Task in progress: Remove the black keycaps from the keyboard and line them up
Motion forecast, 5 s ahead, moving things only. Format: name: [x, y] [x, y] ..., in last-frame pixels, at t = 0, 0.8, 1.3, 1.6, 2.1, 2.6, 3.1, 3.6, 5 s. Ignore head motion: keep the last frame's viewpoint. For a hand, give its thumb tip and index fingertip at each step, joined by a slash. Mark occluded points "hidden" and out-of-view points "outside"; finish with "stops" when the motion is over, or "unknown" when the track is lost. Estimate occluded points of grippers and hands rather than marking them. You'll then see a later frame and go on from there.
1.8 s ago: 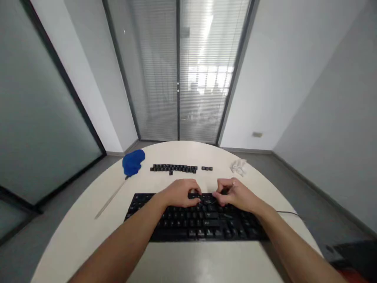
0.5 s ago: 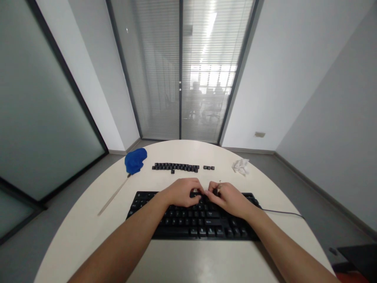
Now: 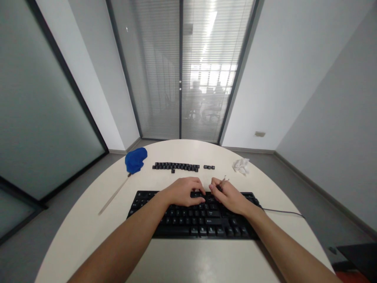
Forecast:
wire keycap puller with black handle: [219, 187] [220, 184] [219, 183] [219, 183] [220, 180] [220, 181] [220, 187] [220, 182] [217, 178]
wide black keycap: [207, 198] [208, 194] [207, 191] [207, 189] [208, 187] [207, 187] [205, 188] [201, 187] [206, 177]
left hand: [204, 202]/[205, 196] [208, 199]/[207, 193] [208, 196]/[206, 189] [206, 195]/[206, 189] [205, 191]/[206, 187] [204, 186]/[207, 185] [205, 187]/[205, 187] [202, 184]/[206, 185] [198, 179]/[195, 187]
right hand: [209, 185]/[216, 194] [209, 183]/[213, 188] [209, 182]/[207, 185] [209, 184]/[207, 186] [209, 181]/[209, 186] [211, 184]/[209, 186] [207, 195]/[207, 193] [210, 182]/[211, 184] [212, 181]/[210, 177]

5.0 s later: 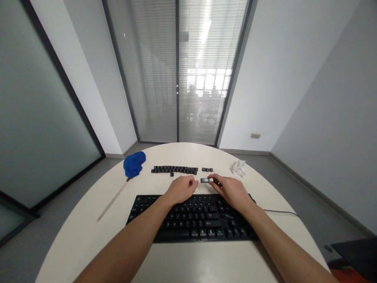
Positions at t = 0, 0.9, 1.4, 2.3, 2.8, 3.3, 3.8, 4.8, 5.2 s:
wire keycap puller with black handle: [216, 181] [204, 169] [203, 169] [203, 169] [207, 169] [227, 179] [227, 187] [225, 190] [225, 187]
wide black keycap: [205, 180] [201, 173] stops
left hand: [197, 182]/[194, 190] [199, 193]/[195, 194] stops
right hand: [211, 183]/[209, 179] [207, 172]/[206, 172] [207, 173]/[207, 172] [206, 173]/[206, 172] [206, 172]/[208, 172] [219, 179]/[217, 183] [219, 190]/[221, 198] [219, 196]/[218, 199] [219, 189]/[221, 198]

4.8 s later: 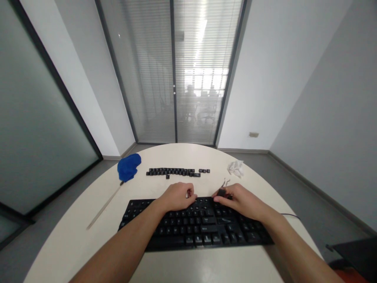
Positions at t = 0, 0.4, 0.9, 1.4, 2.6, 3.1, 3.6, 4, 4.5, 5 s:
wire keycap puller with black handle: [221, 192] [221, 188] [219, 183] [217, 185] [216, 185] [215, 184] [216, 183] [216, 182] [221, 181] [223, 179]
small black keycap: [217, 205] [217, 205] [207, 191] [205, 193] [202, 192] [203, 191] [204, 193] [205, 195] [202, 200] [200, 197]
left hand: [195, 195]/[191, 197] [195, 196]/[191, 197] [203, 197]/[202, 190] [203, 196]/[203, 193] [202, 189]/[200, 191] [202, 194]/[203, 189] [202, 195]/[206, 191] [205, 197]/[208, 195] [198, 205]/[203, 201] [198, 199]/[204, 198]
right hand: [215, 199]/[215, 202] [215, 192]/[217, 201] [210, 184]/[211, 192] [208, 185]/[205, 192] [206, 187]/[203, 186] [207, 187]/[204, 186] [208, 185]/[205, 185] [209, 185]/[207, 183] [215, 183]/[213, 182] [219, 182]/[217, 182]

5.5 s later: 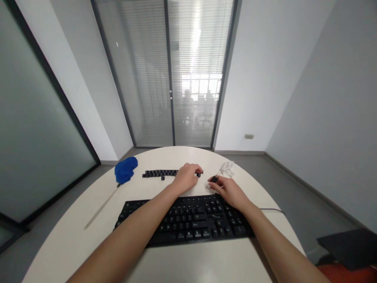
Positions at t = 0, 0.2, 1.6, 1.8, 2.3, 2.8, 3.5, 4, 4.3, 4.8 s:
wire keycap puller with black handle: [214, 180] [214, 180] [214, 181] [214, 181] [214, 180] [219, 179] [217, 189] [209, 194] [206, 194] [207, 188]
left hand: [196, 177]/[202, 173] [197, 176]/[204, 173] [198, 182]/[203, 177] [198, 181]/[203, 177] [197, 177]/[201, 173] [196, 176]/[200, 173] [204, 186]/[206, 184] [199, 190]/[202, 190] [195, 201]/[199, 199] [199, 207]/[199, 199]
right hand: [211, 183]/[208, 182] [211, 183]/[209, 183] [210, 184]/[209, 184] [210, 184]/[208, 184] [210, 182]/[210, 185] [213, 178]/[211, 182] [211, 194]/[209, 197] [204, 200]/[203, 202] [200, 200]/[201, 201] [202, 192]/[203, 199]

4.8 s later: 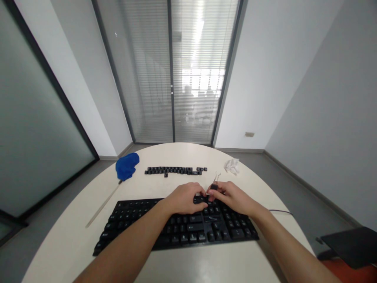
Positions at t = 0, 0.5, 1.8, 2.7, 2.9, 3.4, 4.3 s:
wire keycap puller with black handle: [214, 187] [217, 182] [223, 174] [224, 175] [224, 175] [224, 179] [218, 188]
small black keycap: [210, 203] [208, 196] [204, 181] [204, 172] stops
left hand: [205, 205]/[205, 198] [209, 200]/[208, 195] [205, 184]/[206, 180] [205, 174]/[206, 172] [205, 174]/[205, 172] [204, 174]/[205, 169] [206, 197]/[209, 193]
right hand: [209, 191]/[209, 198] [211, 183]/[209, 188] [217, 175]/[216, 178] [218, 176]/[217, 180] [218, 176]/[218, 181] [217, 181]/[216, 186] [213, 194]/[215, 201]

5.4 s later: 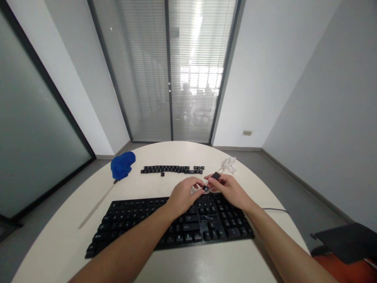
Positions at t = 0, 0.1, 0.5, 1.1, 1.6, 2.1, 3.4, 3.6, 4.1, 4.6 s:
wire keycap puller with black handle: [216, 176] [215, 176] [214, 176] [212, 184] [216, 175] [211, 172] [222, 167] [221, 186] [217, 195] [222, 182]
small black keycap: [206, 189] [205, 189] [207, 190] [202, 185] [210, 177] [206, 173] stops
left hand: [202, 190]/[205, 186] [202, 190]/[207, 186] [205, 192]/[209, 190] [201, 188]/[201, 183] [204, 195]/[202, 194] [202, 195]/[202, 196] [208, 219]/[207, 204] stops
right hand: [208, 179]/[205, 183] [208, 179]/[204, 181] [207, 178]/[204, 179] [206, 187]/[201, 185] [213, 177]/[211, 175] [208, 172]/[207, 172] [214, 166]/[211, 171] [213, 186]/[214, 195] [209, 199]/[213, 205] [214, 184]/[216, 194]

